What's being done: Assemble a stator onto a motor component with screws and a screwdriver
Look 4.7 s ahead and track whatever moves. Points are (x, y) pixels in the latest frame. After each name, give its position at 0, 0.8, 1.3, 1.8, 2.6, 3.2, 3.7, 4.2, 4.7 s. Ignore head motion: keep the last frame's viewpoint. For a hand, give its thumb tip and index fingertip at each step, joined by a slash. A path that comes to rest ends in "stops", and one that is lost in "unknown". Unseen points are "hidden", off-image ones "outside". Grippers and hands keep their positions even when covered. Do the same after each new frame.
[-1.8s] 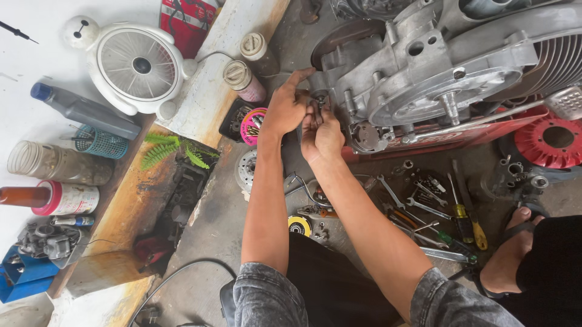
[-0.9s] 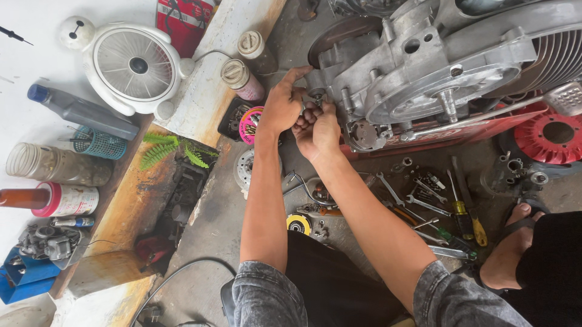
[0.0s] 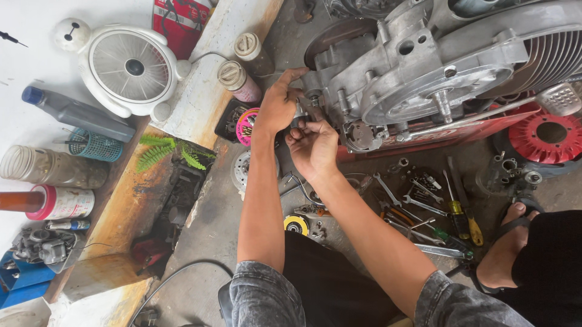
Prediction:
left hand: (289, 91)/(307, 70) (290, 90)/(309, 70) (291, 89)/(310, 68) (291, 90)/(308, 70) (290, 90)/(309, 69) (291, 91)/(310, 71) (293, 91)/(304, 68) (320, 101)/(304, 77) (320, 102)/(303, 77)
right hand: (308, 123)/(309, 117) (306, 123)/(305, 109) (300, 120)/(303, 114) (299, 124)/(301, 109) (317, 99)/(310, 108) (317, 96)/(311, 110) (315, 117)/(300, 128) (381, 193)/(382, 209) (452, 204)/(447, 217)

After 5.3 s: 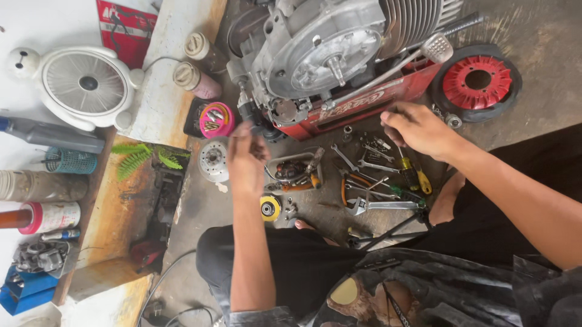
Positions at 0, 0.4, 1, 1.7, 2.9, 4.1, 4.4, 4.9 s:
round stator plate with copper coils and wires: (292, 170) (292, 170) (292, 170) (292, 170) (275, 170) (322, 172) (334, 187) (356, 199)
left hand: (243, 129)/(250, 123) (331, 161)/(330, 151) (332, 165)/(329, 148) (221, 161)/(232, 151) (168, 198)/(184, 185) (309, 180)/(300, 167) (330, 188)/(319, 176) (359, 203)/(345, 188)
right hand: (385, 115)/(384, 130) (389, 120)/(386, 127) (391, 123)/(389, 131) (395, 104)/(390, 110) (273, 176)/(271, 164) (329, 201)/(322, 201) (337, 175)/(332, 156) (337, 129)/(337, 120)

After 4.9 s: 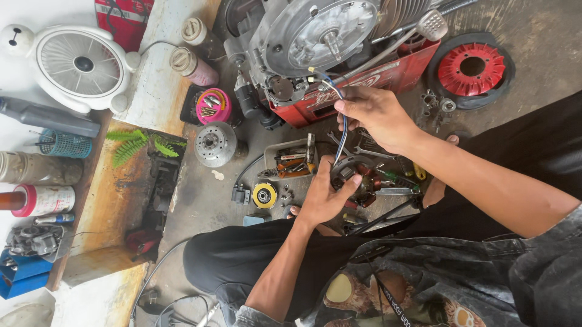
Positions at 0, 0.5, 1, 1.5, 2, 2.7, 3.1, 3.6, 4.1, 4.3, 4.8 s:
round stator plate with copper coils and wires: (355, 181) (345, 169) (333, 158) (327, 150) (328, 143) (326, 141) (326, 140) (327, 140) (327, 139) stops
left hand: (358, 180)/(344, 166) (347, 164)/(331, 152) (332, 151)/(317, 141) (331, 145)/(315, 135) (328, 138)/(312, 132) (329, 137)/(314, 128) (328, 136)/(313, 126) stops
right hand: (337, 104)/(337, 97) (340, 68)/(341, 68) (319, 47)/(318, 46) (317, 27)/(315, 22) (310, 27)/(315, 22) (309, 30)/(310, 26) (316, 25)/(309, 26) (314, 33)/(316, 25) (308, 27)/(308, 28) (307, 28)/(306, 23) (305, 33)/(317, 30)

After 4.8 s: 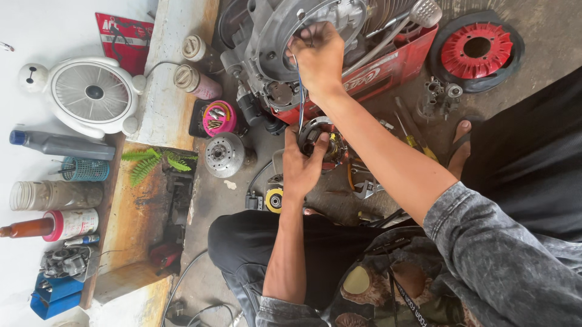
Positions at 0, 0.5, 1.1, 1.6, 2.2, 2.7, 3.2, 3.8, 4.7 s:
round stator plate with copper coils and wires: (322, 140) (320, 140) (326, 136) (330, 126) (331, 120) (330, 112) (331, 105) (337, 95) (349, 83)
left hand: (324, 136)/(309, 130) (322, 136)/(307, 129) (330, 132)/(314, 124) (335, 123)/(318, 114) (336, 114)/(319, 111) (334, 107)/(317, 93) (335, 98)/(320, 88) (332, 89)/(319, 78) (317, 75)/(323, 66)
right hand: (294, 40)/(304, 36) (301, 29)/(297, 28) (296, 46)/(295, 35) (297, 46)/(303, 35) (296, 34)/(292, 34) (297, 37)/(296, 36) (299, 34)/(296, 41) (345, 120)/(326, 59) (360, 110)/(344, 56)

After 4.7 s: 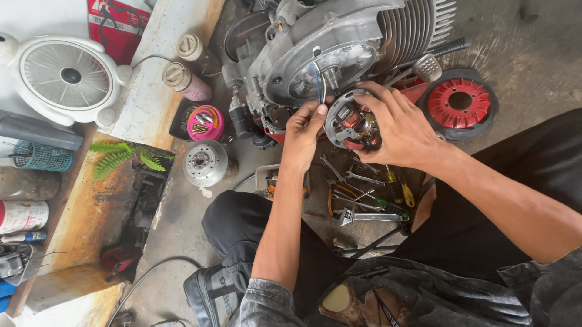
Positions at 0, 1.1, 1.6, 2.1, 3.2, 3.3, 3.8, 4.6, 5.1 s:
round stator plate with copper coils and wires: (354, 121) (365, 110) (372, 107) (369, 106) (355, 110) (354, 109) (355, 103) (344, 96) (341, 93)
left hand: (323, 106)/(330, 98) (316, 90)/(327, 74) (316, 88)/(324, 74) (315, 81)/(322, 66) (260, 40)/(266, 33) (259, 32)/(262, 31) (230, 82)/(234, 78) (312, 90)/(307, 85) (311, 87)/(307, 81)
right hand: (360, 147)/(355, 96) (366, 134)/(371, 80) (371, 131)/(380, 77) (367, 130)/(380, 77) (352, 140)/(369, 82) (353, 141)/(369, 82) (349, 133)/(368, 77) (332, 119)/(358, 75) (329, 112)/(353, 71)

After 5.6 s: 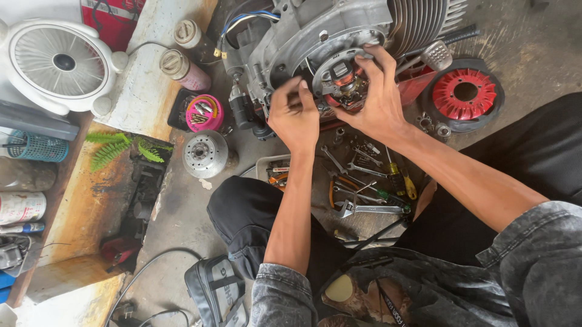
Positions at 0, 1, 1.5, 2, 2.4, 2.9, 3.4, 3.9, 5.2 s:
round stator plate with copper coils and wires: (344, 79) (342, 71) (339, 66) stops
left hand: (301, 84)/(299, 79) (311, 63)/(251, 45) (300, 78)/(262, 42) (300, 77)/(263, 44) (306, 63)/(265, 44) (307, 58)/(263, 49) (300, 77)/(267, 44) (307, 70)/(264, 46) (306, 74)/(262, 43)
right hand: (331, 99)/(360, 57) (318, 90)/(370, 52) (312, 83)/(360, 43) (311, 81)/(363, 46) (310, 82)/(362, 47) (311, 83)/(365, 48) (308, 82)/(360, 45) (314, 82)/(360, 42) (317, 83)/(359, 49)

